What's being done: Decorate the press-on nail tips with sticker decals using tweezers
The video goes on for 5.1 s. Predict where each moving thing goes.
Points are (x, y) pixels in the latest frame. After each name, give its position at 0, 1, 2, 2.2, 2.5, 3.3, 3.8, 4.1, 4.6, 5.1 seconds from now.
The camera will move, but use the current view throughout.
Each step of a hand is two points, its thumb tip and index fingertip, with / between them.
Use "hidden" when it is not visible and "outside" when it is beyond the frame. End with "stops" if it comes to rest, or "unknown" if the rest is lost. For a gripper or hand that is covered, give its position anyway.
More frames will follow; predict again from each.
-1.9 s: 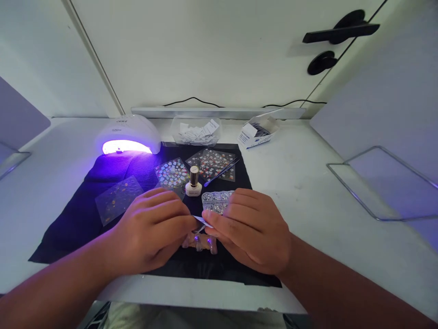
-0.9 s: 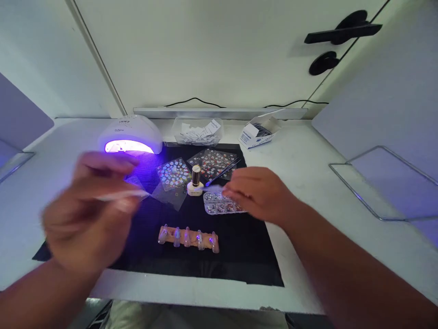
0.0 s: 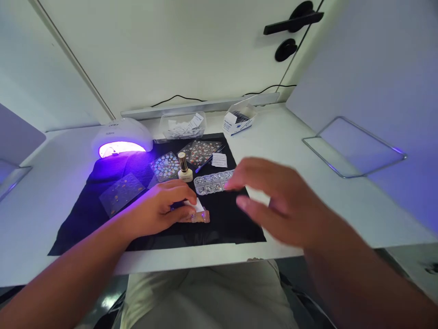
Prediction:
small white wipe pad: (196, 206) (205, 220) (206, 219) (203, 213) (203, 210) (192, 218) (191, 218) (189, 213) (191, 218) (185, 206)
left hand: (193, 206)/(194, 206) (208, 215)/(209, 221) (206, 216)/(207, 220) (203, 211)/(205, 215) (202, 204)/(205, 210) (192, 216)/(195, 219) (194, 214)/(193, 219) (192, 208)/(191, 214) (194, 215)/(193, 222) (186, 200)/(188, 208)
right hand: (234, 194)/(224, 194) (194, 255)/(196, 220) (194, 254)/(196, 220) (193, 254)/(195, 218) (193, 254)/(195, 217) (189, 266)/(190, 233) (176, 256)/(188, 216) (179, 255)/(189, 216) (177, 256)/(190, 218) (178, 255)/(188, 214)

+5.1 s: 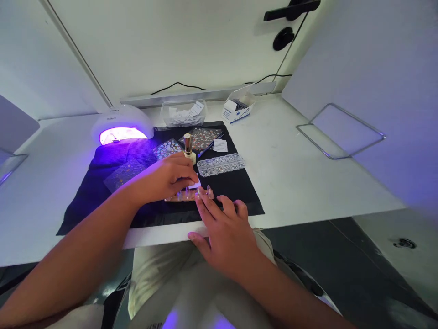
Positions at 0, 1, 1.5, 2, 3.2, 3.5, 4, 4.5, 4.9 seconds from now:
small white wipe pad: (194, 185) (188, 195) (187, 187) (189, 192) (180, 194) (180, 196) (178, 195) (176, 191) (179, 197)
left hand: (195, 179)/(196, 187) (190, 191)/(190, 198) (186, 182)/(186, 188) (188, 187)/(190, 193) (180, 191)/(182, 196) (181, 193)/(182, 197) (179, 189)/(181, 195) (176, 185)/(177, 191) (180, 191)/(181, 197)
right hand: (189, 229)/(195, 194) (174, 232)/(186, 199) (176, 234)/(187, 195) (177, 234)/(187, 198) (165, 237)/(176, 200) stops

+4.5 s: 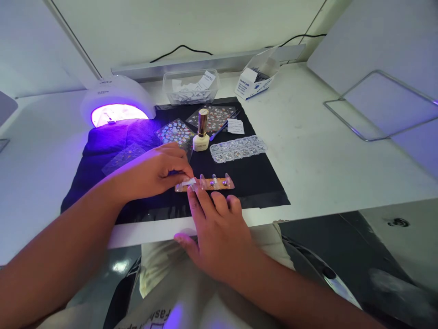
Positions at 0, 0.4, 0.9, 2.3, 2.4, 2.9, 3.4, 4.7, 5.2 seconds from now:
small white wipe pad: (190, 182) (195, 189) (193, 187) (181, 183) (181, 186) (180, 187) (180, 180) (181, 173) (164, 136)
left hand: (190, 175)/(191, 182) (196, 182)/(197, 189) (195, 179)/(194, 187) (183, 176)/(184, 183) (184, 178)/(186, 185) (184, 180)/(187, 186) (183, 174)/(184, 180) (182, 167)/(183, 172) (161, 135)/(163, 119)
right hand: (174, 231)/(188, 188) (174, 231)/(188, 190) (174, 231)/(188, 189) (180, 248)/(186, 205) (177, 246)/(184, 202) (167, 238)/(179, 194) (169, 238)/(179, 194) (169, 240)/(179, 194) (176, 261)/(178, 215)

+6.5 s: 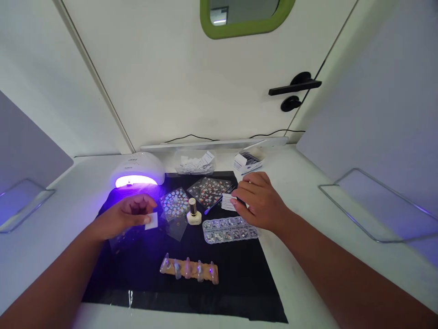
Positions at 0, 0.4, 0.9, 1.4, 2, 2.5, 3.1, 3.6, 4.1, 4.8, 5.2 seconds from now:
small white wipe pad: (151, 220) (159, 154) hidden hidden hidden hidden hidden hidden hidden hidden hidden
white printed wipe wrapper: (229, 202) (229, 202) (229, 202) (230, 206) (217, 143) hidden hidden hidden hidden hidden hidden
left hand: (155, 215)/(152, 211) (158, 153)/(152, 149) (170, 159)/(167, 153) (169, 191)/(171, 184) (177, 198)/(178, 189) (173, 192)/(173, 184) (142, 184)/(145, 183) (143, 255)/(148, 254) (153, 264)/(154, 269) (150, 264)/(141, 270) (154, 229)/(126, 236)
right hand: (232, 197)/(234, 203) (231, 203)/(234, 208) (234, 191)/(234, 181) (228, 203)/(227, 193) (210, 146)/(212, 140) (214, 151)/(217, 146) (226, 216)/(225, 215) (220, 272)/(216, 257) (210, 270)/(214, 270) (214, 267)/(214, 273) (236, 224)/(231, 226)

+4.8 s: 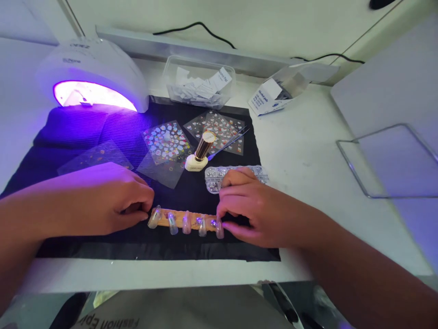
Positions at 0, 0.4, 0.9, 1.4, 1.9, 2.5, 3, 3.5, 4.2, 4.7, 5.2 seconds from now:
blue tweezers: (229, 143) (229, 143) (229, 143) (229, 143) (229, 143) (229, 143) (229, 143) (226, 144) (269, 113) (340, 100) (326, 111)
sticker sheet with bright pastel decals: (167, 143) (167, 143) (167, 143) (167, 143) (167, 143) (173, 140) (166, 137) (159, 146) (161, 151) (167, 159) (167, 157)
clear sticker sheet with small dark decals: (96, 160) (96, 160) (96, 160) (103, 163) (110, 165) hidden hidden hidden hidden hidden (118, 133)
left hand: (140, 211)/(129, 218) (142, 175)/(95, 183) (113, 129)/(83, 138) (102, 159)/(103, 133) (143, 149)/(144, 133) (166, 150)/(167, 126) (159, 147)/(158, 111) (146, 150)/(158, 122) (151, 166)/(159, 134) (152, 179)/(158, 144) (133, 141)/(138, 108)
right hand: (222, 219)/(223, 225) (261, 174)/(258, 178) (240, 196)/(232, 161) (242, 185)/(236, 164) (244, 192)/(239, 168) (252, 144)/(252, 136) (231, 127)/(236, 121) (238, 137)/(228, 136) (267, 113)/(255, 116) (295, 100)/(296, 108) (290, 100)/(292, 110)

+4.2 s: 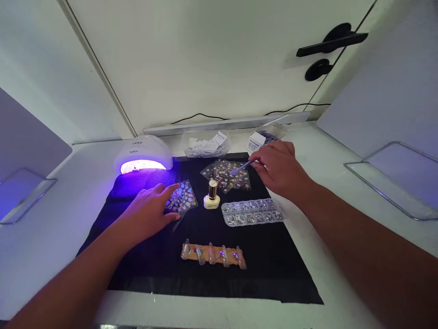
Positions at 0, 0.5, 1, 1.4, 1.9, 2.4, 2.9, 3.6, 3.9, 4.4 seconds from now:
blue tweezers: (253, 162) (289, 152) (284, 159) (282, 160) stops
sticker sheet with bright pastel decals: (181, 197) (186, 203) (186, 202) (186, 202) (186, 202) (186, 209) (187, 208) (178, 193) (175, 198) (177, 192)
clear sticker sheet with small dark decals: hidden hidden (160, 190) (153, 193) (149, 191) stops
left hand: (175, 211)/(179, 185) (177, 222)/(179, 193) (163, 193)/(166, 171) (159, 192)/(162, 171) (180, 217)/(180, 192) (182, 212)/(173, 198) (184, 222)/(189, 192) (176, 202)/(177, 190) (176, 204)/(172, 200) (182, 204)/(177, 177)
right hand: (252, 162)/(246, 164) (263, 154)/(267, 157) (261, 154)/(265, 160) (257, 154)/(260, 159) (258, 152)/(253, 148) (254, 155)/(258, 160) (254, 153)/(256, 159) (259, 151)/(255, 157) (254, 155)/(259, 160) (255, 154)/(258, 159)

